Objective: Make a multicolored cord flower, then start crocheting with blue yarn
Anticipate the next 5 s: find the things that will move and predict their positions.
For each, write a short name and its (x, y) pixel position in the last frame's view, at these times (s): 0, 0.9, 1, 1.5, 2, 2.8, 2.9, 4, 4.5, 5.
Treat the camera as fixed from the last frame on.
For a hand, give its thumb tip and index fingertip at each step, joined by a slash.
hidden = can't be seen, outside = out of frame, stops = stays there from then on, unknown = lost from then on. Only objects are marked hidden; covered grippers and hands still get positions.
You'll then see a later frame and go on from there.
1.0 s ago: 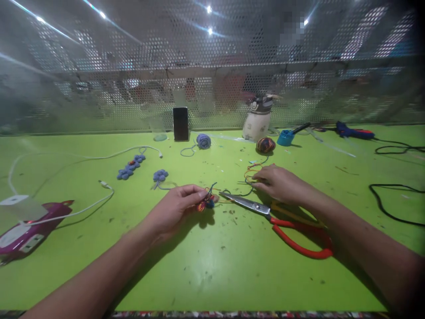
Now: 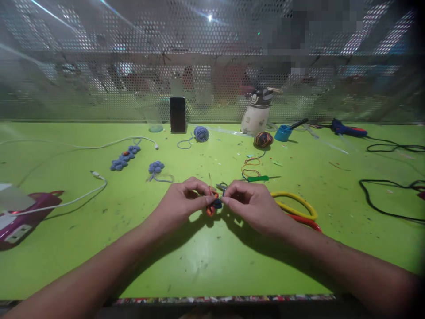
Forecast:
multicolored cord flower: (214, 205) (210, 205) (210, 207) (210, 217) (211, 231) (211, 221) (210, 220) (212, 208) (213, 210) (219, 215)
left hand: (217, 199)/(212, 199) (211, 201)/(205, 204) (211, 204)/(206, 206) (217, 204)/(213, 205) (218, 220)/(218, 220) (219, 211)/(214, 211) (218, 210)/(214, 210) (216, 203)/(211, 201) (218, 206)/(217, 208) (216, 211)/(213, 219)
right hand: (223, 201)/(226, 207) (223, 206)/(226, 213) (223, 205)/(226, 212) (227, 203)/(228, 211) (218, 215)/(216, 221) (214, 212)/(218, 215) (217, 214)/(218, 218) (221, 224)/(211, 225) (225, 202)/(219, 203) unknown

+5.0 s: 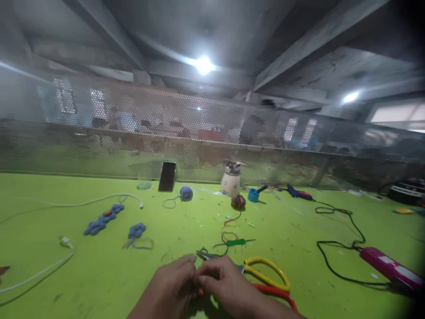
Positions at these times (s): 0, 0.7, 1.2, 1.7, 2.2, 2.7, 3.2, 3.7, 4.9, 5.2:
multicolored cord flower: (199, 291) (197, 293) (197, 290) (198, 288) (200, 292) (201, 292) (203, 308) (202, 300) (202, 304) (198, 296)
left hand: (195, 285)/(192, 297) (197, 283)/(196, 295) (196, 278)/(201, 287) (195, 277)/(202, 285) (198, 283)/(205, 286) (198, 279)/(205, 286) (201, 290)/(209, 304) (200, 285)/(206, 298) (197, 284)/(200, 286) (196, 280)/(197, 282)

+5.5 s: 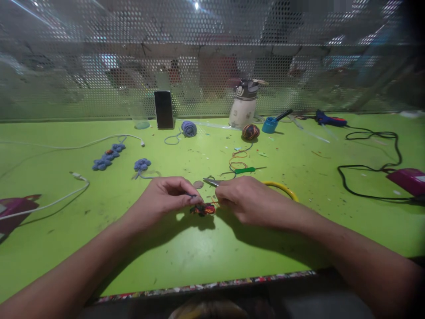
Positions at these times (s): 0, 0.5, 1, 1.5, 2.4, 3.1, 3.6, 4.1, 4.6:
multicolored cord flower: (203, 209) (202, 222) (205, 230) (207, 216) (206, 215) (206, 208) (202, 211) (199, 211) (205, 208)
left hand: (199, 200)/(199, 200) (207, 208)/(203, 201) (209, 220)/(206, 219) (208, 207)/(204, 206) (205, 203)/(200, 199) (203, 199)/(196, 197) (202, 201)/(195, 199) (203, 205)/(197, 199) (199, 201)/(202, 201)
right hand: (231, 202)/(231, 209) (218, 199)/(218, 205) (208, 204)/(209, 209) (215, 191)/(216, 196) (207, 203)/(203, 207) (211, 196)/(208, 203) (207, 206)/(207, 211) (206, 207)/(201, 208) (206, 203)/(205, 207)

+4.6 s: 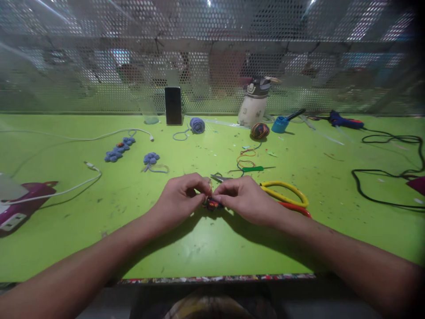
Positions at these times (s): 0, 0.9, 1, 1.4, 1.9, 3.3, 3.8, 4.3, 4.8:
multicolored cord flower: (212, 203) (213, 205) (211, 204) (213, 201) (213, 204) (212, 190) (211, 185) (205, 191) (211, 188)
left hand: (207, 196)/(210, 196) (205, 195)/(213, 200) (205, 194)/(211, 199) (207, 192)/(214, 198) (207, 194)/(216, 197) (202, 185)/(204, 181) (203, 179)/(200, 174) (206, 179)/(206, 169) (211, 188)/(211, 169)
right hand: (214, 198)/(212, 203) (216, 197)/(214, 201) (218, 195)/(215, 200) (223, 192)/(213, 191) (218, 199)/(207, 192) (223, 190)/(221, 191) (222, 184)/(218, 186) (212, 194)/(208, 186) (213, 194)/(216, 196)

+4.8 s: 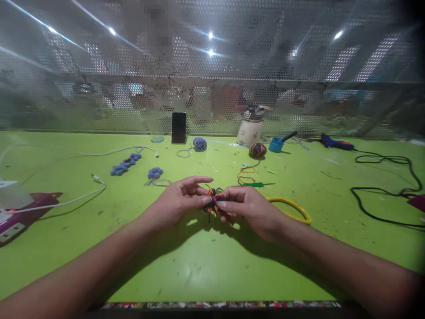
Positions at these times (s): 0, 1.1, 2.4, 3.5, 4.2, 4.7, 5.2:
multicolored cord flower: (213, 200) (210, 209) (210, 198) (212, 193) (205, 198) (210, 216) (212, 207)
left hand: (213, 200)/(213, 181) (207, 191)/(212, 188) (211, 192)/(210, 198) (209, 193)/(203, 198) (199, 200)/(201, 195) (205, 211)/(206, 208) (209, 197)/(216, 198)
right hand: (216, 205)/(218, 209) (211, 203)/(219, 210) (218, 191)/(218, 206) (207, 212)/(208, 204) (224, 200)/(215, 192) (216, 223)/(207, 208) (218, 211)/(221, 215)

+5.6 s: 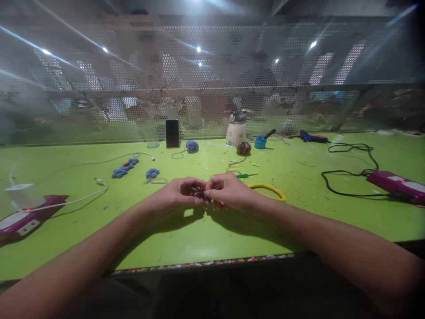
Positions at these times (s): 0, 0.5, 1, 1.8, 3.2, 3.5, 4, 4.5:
left hand: (204, 203)/(211, 188) (204, 203)/(210, 184) (205, 210)/(213, 187) (192, 169)/(211, 179) (206, 201)/(203, 188) (206, 206)/(203, 193) (199, 197)/(203, 192) (200, 193)/(208, 179)
right hand: (205, 195)/(208, 196) (213, 187)/(210, 188) (203, 198)/(203, 201) (203, 194)/(201, 193) (206, 190)/(208, 189) (203, 204)/(203, 204) (206, 200)/(207, 208) (221, 177)/(212, 174)

